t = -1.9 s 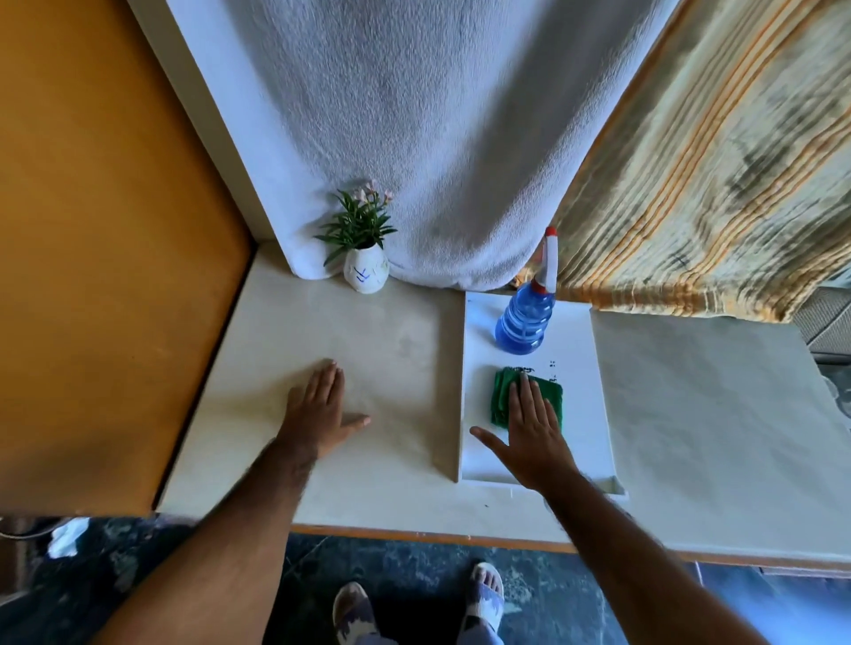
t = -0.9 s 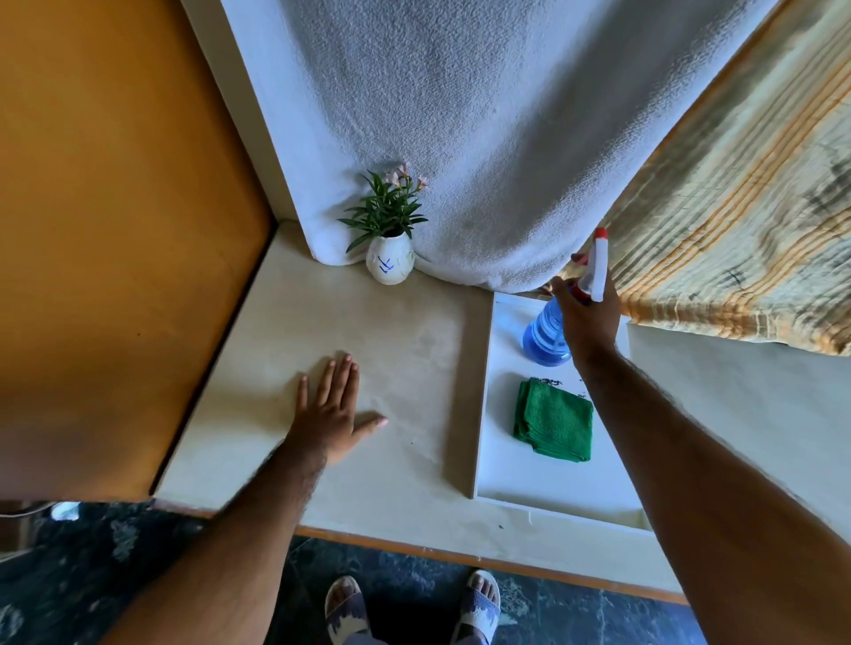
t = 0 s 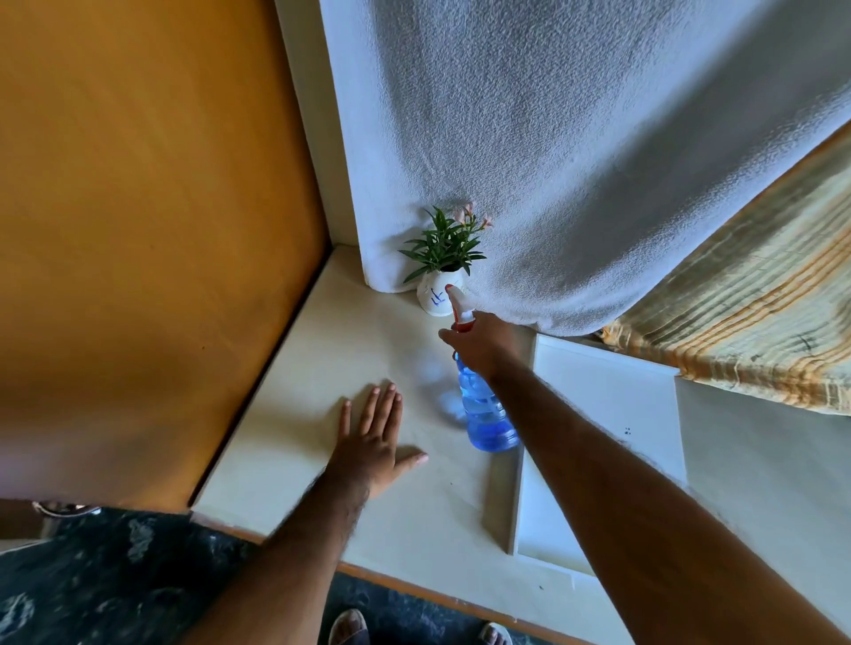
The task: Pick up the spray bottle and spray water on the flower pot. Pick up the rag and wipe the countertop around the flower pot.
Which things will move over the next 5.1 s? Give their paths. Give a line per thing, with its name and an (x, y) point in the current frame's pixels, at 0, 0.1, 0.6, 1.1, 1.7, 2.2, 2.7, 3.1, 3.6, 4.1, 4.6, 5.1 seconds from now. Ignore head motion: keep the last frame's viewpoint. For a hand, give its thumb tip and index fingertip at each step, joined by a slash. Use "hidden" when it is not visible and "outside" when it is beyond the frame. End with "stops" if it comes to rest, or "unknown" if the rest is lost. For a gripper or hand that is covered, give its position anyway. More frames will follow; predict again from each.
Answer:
blue spray bottle: (480, 387) (479, 389) (481, 396) (482, 398) (484, 383) (594, 343) (611, 367) (606, 367) (614, 365) stops
green folded rag: (607, 477) (607, 477) (607, 477) (607, 477) (607, 477) (607, 477) (607, 477) (607, 477) (607, 477) (600, 469) (489, 354) (425, 305)
left hand: (423, 451)/(393, 392) (423, 451)/(393, 392) (423, 450)/(393, 390) (423, 451)/(394, 390) (422, 452)/(393, 391) (425, 453)/(392, 391) (427, 453)/(393, 392) (425, 452)/(392, 392) (423, 452)/(393, 394) (426, 452)/(392, 391) (407, 444)/(368, 398) (403, 442)/(364, 392)
right hand: (444, 332)/(454, 337) (445, 330)/(456, 340) (437, 325)/(458, 344) (436, 324)/(456, 345) (463, 306)/(471, 324) (617, 282)/(623, 277) (627, 310)/(639, 306) (602, 319)/(622, 315) (566, 493)/(604, 435) (614, 499)/(591, 446) (510, 371)/(489, 337) (436, 318)/(417, 295)

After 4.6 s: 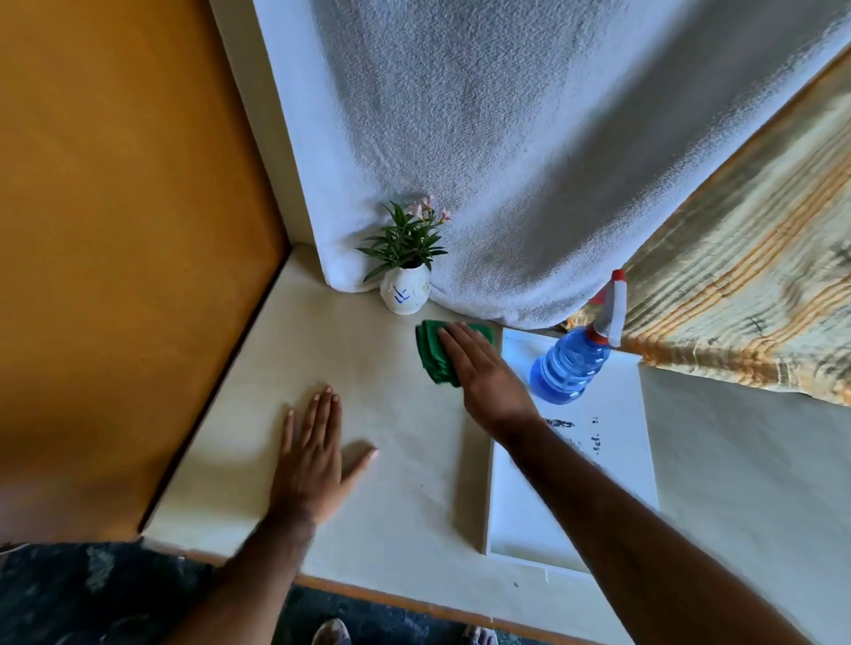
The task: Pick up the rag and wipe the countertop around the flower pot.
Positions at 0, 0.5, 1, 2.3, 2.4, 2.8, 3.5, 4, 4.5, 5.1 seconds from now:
green folded rag: (451, 351) (380, 300) (372, 319) (370, 325) (367, 315) (378, 331) (393, 331) (379, 333) (372, 333) (381, 332)
right hand: (473, 367)/(451, 333) (398, 316)/(377, 294) (391, 332)/(371, 318) (402, 338)/(364, 325) (396, 329)/(362, 318) (412, 345)/(373, 332) (426, 348)/(390, 324) (410, 344)/(373, 328) (407, 343)/(370, 330) (401, 344)/(380, 328)

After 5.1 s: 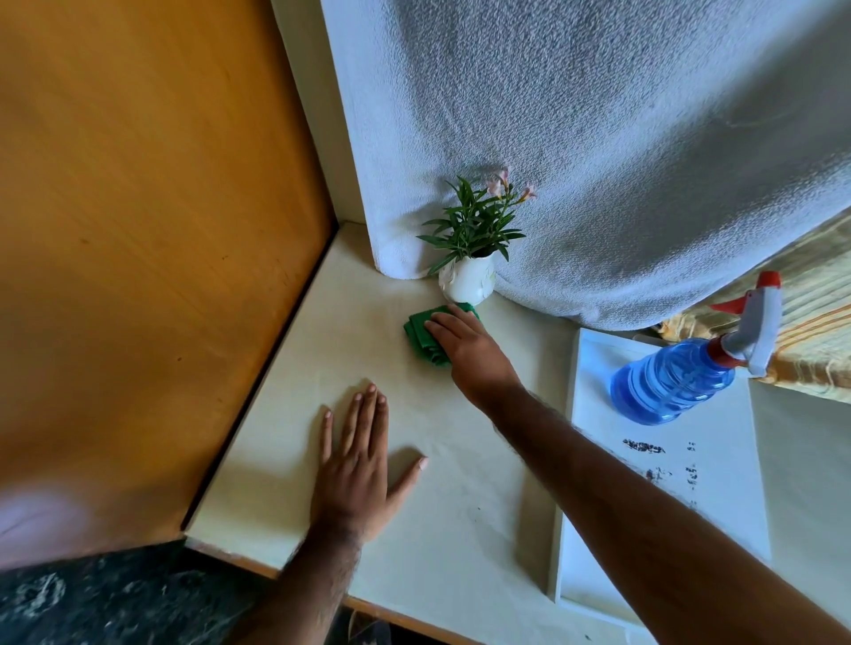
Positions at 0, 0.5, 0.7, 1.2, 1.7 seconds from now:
green folded rag: (440, 332) (447, 334) (473, 345) (645, 481) (647, 507)
right hand: (463, 345)/(437, 324) (472, 352)/(444, 319) (505, 369)/(471, 328) (665, 526)/(639, 461) (596, 541)/(638, 478)

